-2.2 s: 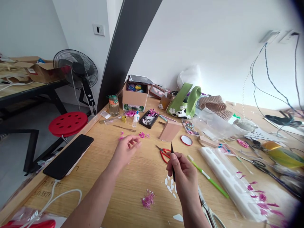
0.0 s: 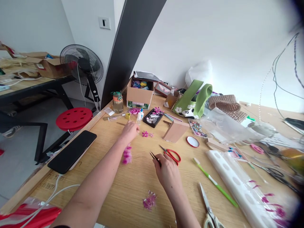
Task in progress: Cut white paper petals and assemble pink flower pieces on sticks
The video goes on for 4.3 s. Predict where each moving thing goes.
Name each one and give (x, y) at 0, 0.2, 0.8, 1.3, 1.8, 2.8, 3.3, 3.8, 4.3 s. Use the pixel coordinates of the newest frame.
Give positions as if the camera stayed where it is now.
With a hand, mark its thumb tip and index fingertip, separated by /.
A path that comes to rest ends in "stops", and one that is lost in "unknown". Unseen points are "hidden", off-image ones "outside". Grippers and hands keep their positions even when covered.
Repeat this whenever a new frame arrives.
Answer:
black tweezers: (156, 158) (156, 158) (160, 156) (156, 168) (153, 169) (152, 171) (151, 172) (141, 165) (147, 147)
left hand: (138, 131)/(140, 132) (138, 132)/(140, 135) (142, 131)/(144, 133) (145, 157)/(143, 158) (145, 159)/(144, 160) (147, 161)/(145, 161) (147, 162)/(144, 164) (138, 153)/(136, 155) (117, 140)/(122, 142)
right hand: (157, 159)/(155, 161) (158, 158)/(155, 161) (158, 156)/(157, 155) (157, 166)/(152, 166) (154, 167)/(150, 171) (152, 167)/(148, 171) (151, 168)/(147, 171) (147, 164)/(143, 164) (153, 148)/(151, 150)

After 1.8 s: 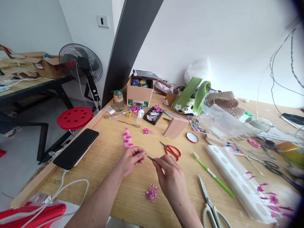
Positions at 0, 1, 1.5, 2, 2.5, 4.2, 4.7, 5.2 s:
black tweezers: (155, 162) (154, 163) (154, 165) (144, 158) (148, 142) (134, 138) stops
left hand: (147, 153)/(146, 155) (149, 155)/(147, 155) (149, 157)/(146, 159) (140, 148)/(138, 150) (119, 136)/(124, 138) (118, 137)/(123, 143) (121, 136)/(124, 145) (122, 136)/(124, 144)
right hand: (156, 161)/(152, 165) (154, 161)/(150, 165) (153, 162)/(149, 165) (149, 159)/(145, 159) (154, 144)/(152, 146) (124, 108)/(126, 105) (125, 109)/(126, 107) (121, 111)/(122, 110)

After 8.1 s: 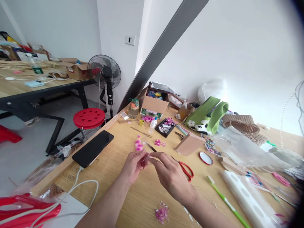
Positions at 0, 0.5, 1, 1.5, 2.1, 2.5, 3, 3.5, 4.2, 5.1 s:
small clear plastic bag: (145, 154) (138, 146) (138, 145) (138, 149) (132, 143) (133, 144) (135, 144) (150, 154) (139, 147) (146, 148)
left hand: (146, 148)/(149, 157) (141, 146)/(142, 150) (141, 145)/(142, 152) (142, 146)/(142, 149) (140, 145)/(138, 150) (142, 146)/(140, 150) (141, 145)/(139, 147) (155, 159)/(150, 163) (145, 148)/(143, 152) (152, 154)/(152, 153)
right hand: (158, 164)/(145, 160) (150, 155)/(150, 155) (145, 155)/(148, 160) (141, 157)/(146, 160) (141, 156)/(144, 159) (143, 154)/(144, 157) (147, 154)/(146, 158) (148, 139)/(149, 139) (147, 163)/(148, 162) (151, 162)/(148, 158)

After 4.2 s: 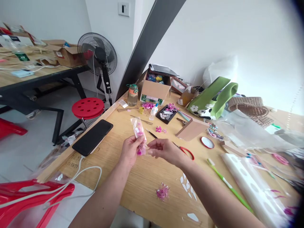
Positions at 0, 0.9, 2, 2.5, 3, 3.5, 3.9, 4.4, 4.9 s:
small clear plastic bag: (139, 135) (146, 135) (134, 137) (132, 139) (133, 143) (144, 133) (153, 123) (151, 137) (137, 134)
left hand: (146, 136)/(144, 140) (152, 141)/(153, 140) (147, 135)/(149, 142) (149, 137)/(147, 140) (147, 135)/(147, 137) (147, 137)/(146, 142) (148, 136)/(148, 146) (154, 142)/(151, 150) (151, 143)/(152, 150)
right hand: (147, 150)/(149, 149) (153, 149)/(149, 145) (154, 144)/(150, 144) (153, 144)/(149, 143) (154, 144)/(152, 146) (155, 143)/(154, 147) (159, 144)/(156, 145) (157, 152)/(152, 147) (156, 149)/(153, 146)

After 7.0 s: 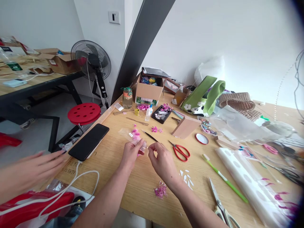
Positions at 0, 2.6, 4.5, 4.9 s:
left hand: (145, 138)/(145, 145) (144, 139)/(146, 140) (67, 140)/(86, 138) (67, 143)/(87, 141)
right hand: (152, 149)/(149, 153) (150, 152)/(150, 145) (124, 115)/(124, 111) (123, 115)/(123, 111)

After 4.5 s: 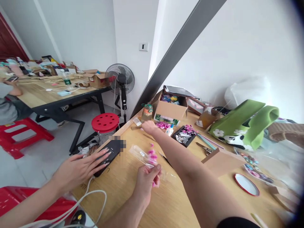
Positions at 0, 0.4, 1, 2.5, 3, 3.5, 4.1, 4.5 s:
small clear plastic bag: (148, 161) (148, 160) (149, 160) (140, 157) (139, 154) (142, 160) (149, 171) (149, 194)
bundle of thin gold wires: (137, 127) (137, 127) (137, 127) (148, 125) (165, 134) (186, 127) (204, 135) (196, 148)
left hand: (87, 152)/(103, 151) (86, 155)/(103, 155) (90, 162)/(104, 169) (88, 165)/(99, 161) (153, 158)/(152, 151) (156, 167)/(154, 157) (166, 185)/(162, 180) (167, 217)/(159, 224)
right hand: (141, 131)/(142, 126) (141, 130)/(141, 127) (143, 128)/(143, 124) (160, 124)/(159, 124) (183, 133)/(181, 136) (207, 126)/(199, 131) (220, 132)/(213, 137) (225, 147)/(218, 150)

